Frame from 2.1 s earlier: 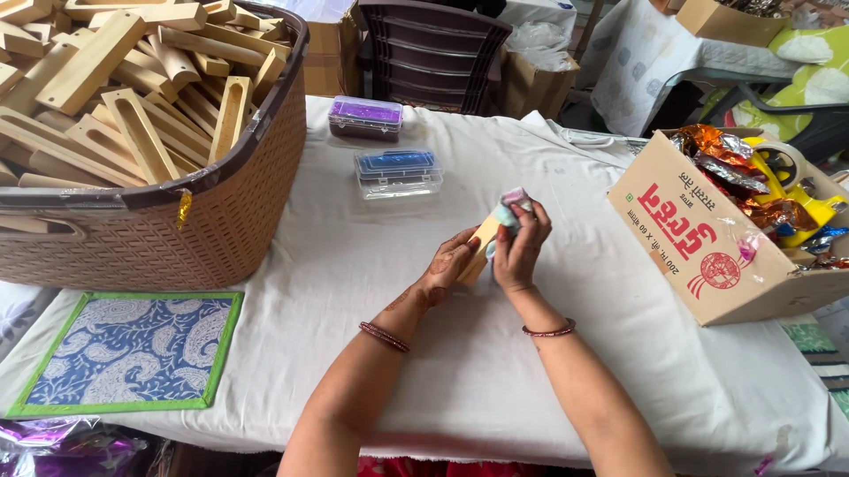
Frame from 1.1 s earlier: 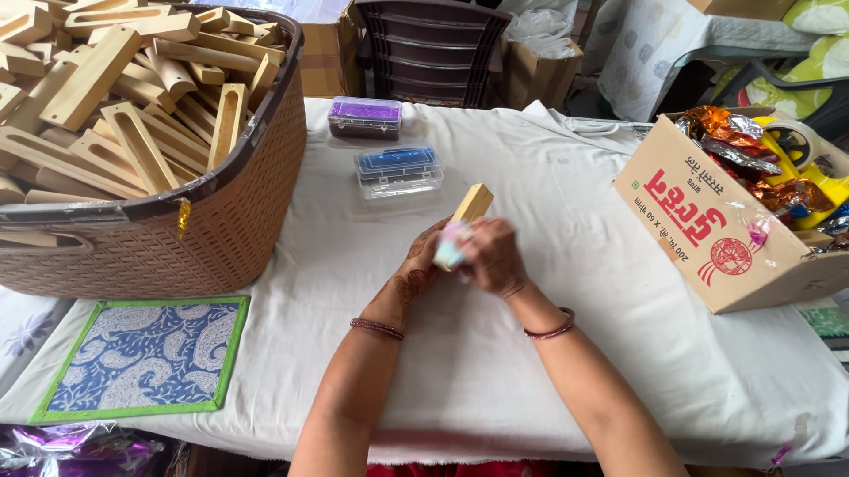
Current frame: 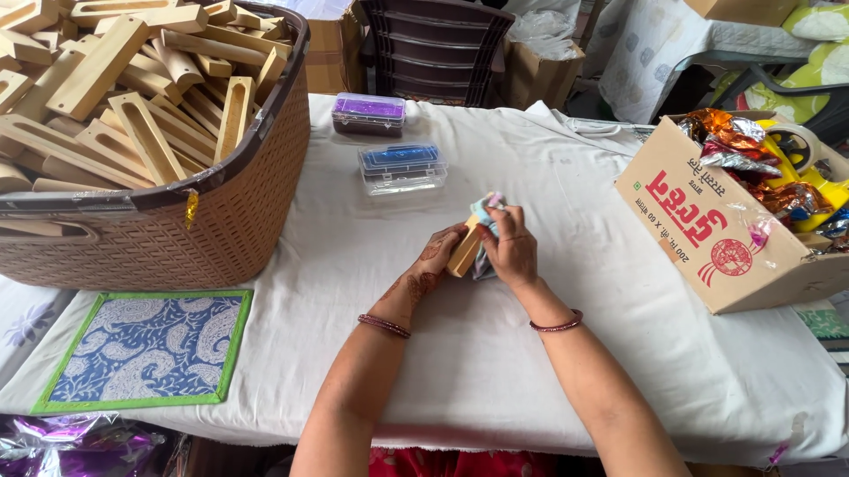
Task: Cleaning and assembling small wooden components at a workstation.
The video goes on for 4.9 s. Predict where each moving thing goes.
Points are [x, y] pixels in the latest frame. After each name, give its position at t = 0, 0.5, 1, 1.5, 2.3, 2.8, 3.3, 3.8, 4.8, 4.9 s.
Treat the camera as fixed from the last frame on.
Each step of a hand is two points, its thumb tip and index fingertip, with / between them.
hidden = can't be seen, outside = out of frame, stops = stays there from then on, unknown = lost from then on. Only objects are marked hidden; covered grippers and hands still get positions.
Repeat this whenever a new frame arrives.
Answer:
light wooden rectangular case: [470, 244] [465, 219] [458, 211] [467, 244] [501, 234] [490, 237] [469, 239] [477, 239] [490, 236] [465, 242]
light blue and pink cloth: [487, 219] [438, 248] [485, 251] [488, 214] [454, 232] [446, 223] [502, 206] [525, 223] [454, 233] [467, 239]
left hand: [459, 231]/[472, 225] [437, 251]/[429, 241] [454, 223]/[444, 200] [472, 270]/[461, 200] [452, 262]/[430, 189] [451, 264]/[428, 190] [451, 264]/[432, 190] [453, 264]/[430, 191] [455, 231]/[431, 190] [464, 243]/[434, 190]
right hand: [476, 228]/[487, 206] [442, 270]/[440, 246] [479, 244]/[486, 224] [489, 215]/[513, 197] [455, 247]/[456, 226] [458, 239]/[458, 213] [497, 217]/[500, 209] [514, 219]/[523, 212] [451, 259]/[445, 233] [467, 246]/[465, 226]

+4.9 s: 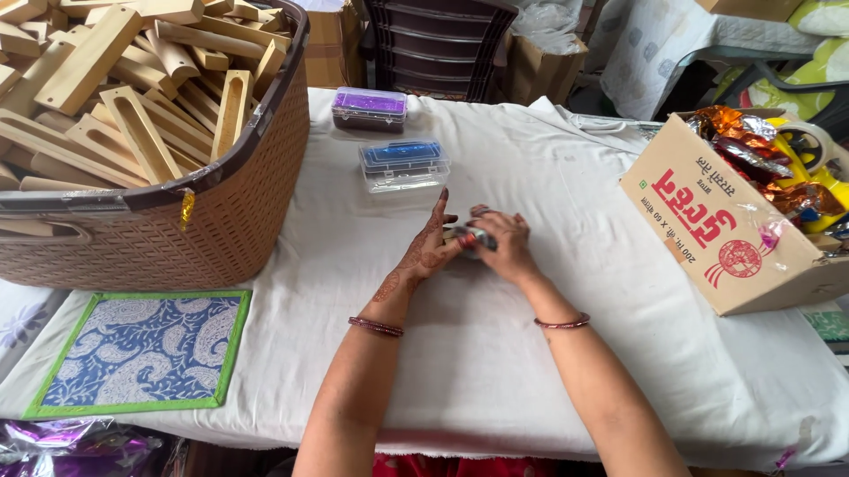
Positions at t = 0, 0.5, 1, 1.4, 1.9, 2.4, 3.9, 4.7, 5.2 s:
light wooden rectangular case: [474, 238] [500, 236] [483, 233] [500, 229] [484, 236] [465, 237] [484, 237] [503, 233] [491, 237]
light blue and pink cloth: [475, 236] [459, 243] [519, 230] [464, 247] [519, 209] [501, 223] [524, 213] [459, 243] [512, 223]
left hand: [473, 239]/[442, 187] [447, 253]/[445, 188] [459, 249]/[459, 193] [457, 250]/[460, 189] [467, 247]/[469, 218] [450, 228]/[458, 234] [464, 263]/[452, 195] [454, 259]/[447, 193] [481, 248]/[483, 222]
right hand: [474, 243]/[473, 223] [465, 250]/[464, 224] [510, 241]/[514, 222] [472, 250]/[463, 220] [513, 219]/[525, 191] [500, 218]/[503, 203] [515, 218]/[520, 197] [460, 249]/[458, 228] [514, 212]/[515, 206]

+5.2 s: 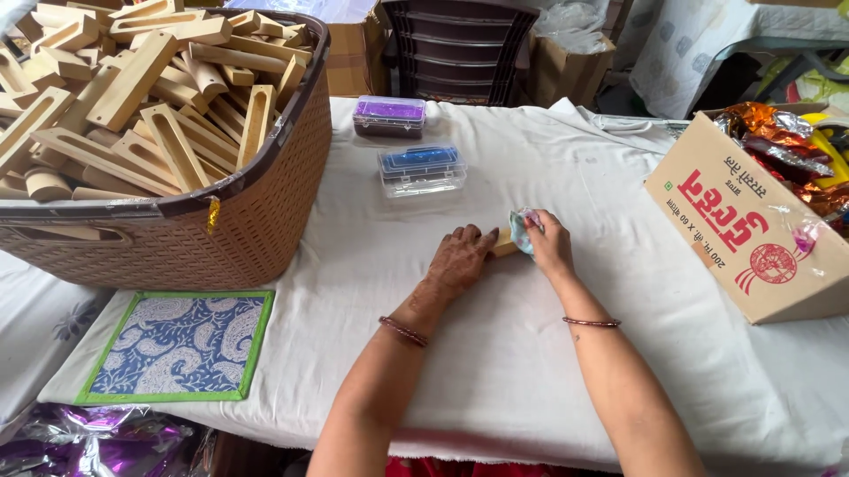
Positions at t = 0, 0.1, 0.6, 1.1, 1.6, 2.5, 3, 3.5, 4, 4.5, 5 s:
light wooden rectangular case: [500, 244] [503, 241] [467, 194] [500, 235] [490, 249] [512, 248] [492, 250] [489, 251] [517, 244] [497, 246] [483, 248]
light blue and pink cloth: [523, 229] [530, 229] [465, 232] [541, 212] [528, 229] [461, 253] [528, 215] [522, 233] [469, 248] [552, 225] [502, 242]
left hand: [490, 255]/[493, 229] [490, 250]/[493, 231] [452, 220]/[463, 209] [489, 251]/[491, 220] [465, 275]/[460, 208] [464, 269]/[459, 243] [468, 271]/[464, 242] [468, 273]/[464, 244] [460, 270]/[456, 211] [469, 271]/[467, 239] [468, 270]/[466, 241]
right hand: [525, 218]/[526, 212] [533, 211]/[527, 208] [469, 254]/[463, 215] [543, 211]/[552, 191] [527, 224]/[528, 208] [472, 247]/[470, 220] [532, 227]/[526, 210] [519, 229]/[523, 221] [473, 264]/[468, 237] [540, 237]/[543, 213] [499, 258]/[493, 226]

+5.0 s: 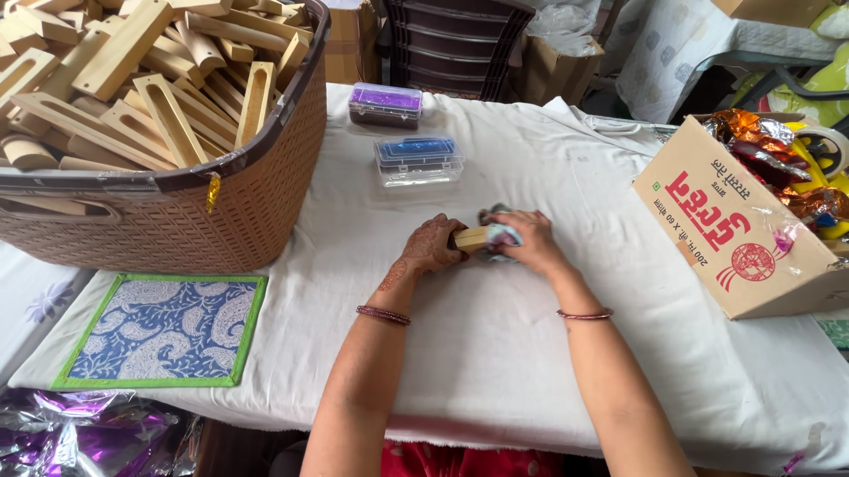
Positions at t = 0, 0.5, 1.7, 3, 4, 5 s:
light wooden rectangular case: [480, 238] [488, 229] [473, 241] [472, 239] [476, 239] [493, 187]
light blue and pink cloth: [499, 233] [514, 217] [490, 224] [492, 227] [512, 214] [491, 206]
left hand: [465, 260]/[463, 231] [479, 238]/[482, 217] [477, 263]/[458, 202] [464, 260]/[454, 194] [453, 259]/[450, 198] [472, 212]/[484, 202]
right hand: [496, 249]/[491, 217] [511, 229]/[511, 206] [490, 232]/[495, 207] [485, 230]/[493, 218] [517, 215]/[522, 194] [482, 237]/[490, 209]

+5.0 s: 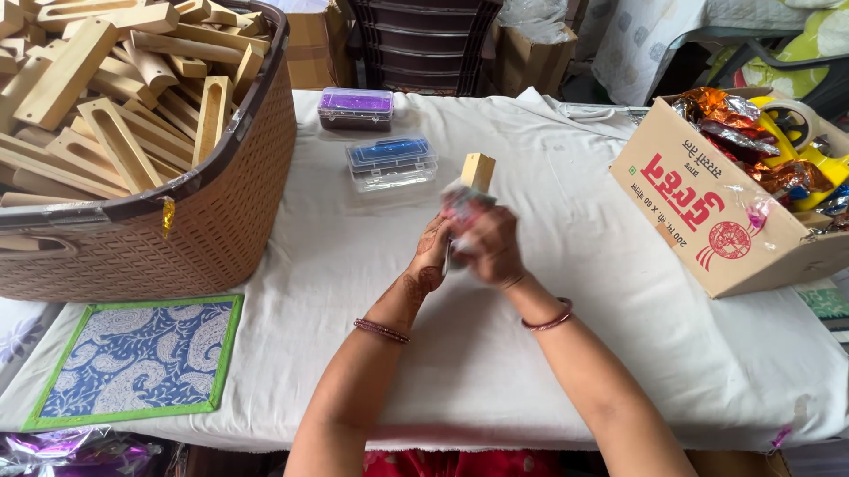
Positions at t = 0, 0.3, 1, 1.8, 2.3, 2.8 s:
light wooden rectangular case: [471, 188] [475, 245] [466, 234] [424, 195] [459, 223] [447, 211]
light blue and pink cloth: [464, 212] [500, 212] [604, 217] stops
red and silver foil wrapper: [727, 138] [727, 138] [716, 141] [512, 268] [559, 282] [490, 266]
left hand: [452, 215]/[464, 204] [476, 239]/[482, 229] [459, 249]/[462, 221] [425, 201]/[423, 187] [455, 223]/[449, 210] [443, 218]/[440, 193]
right hand: [461, 241]/[467, 212] [501, 217]/[504, 198] [687, 159]/[697, 159] [455, 263]/[451, 251] [485, 260]/[500, 255] [455, 293]/[431, 285]

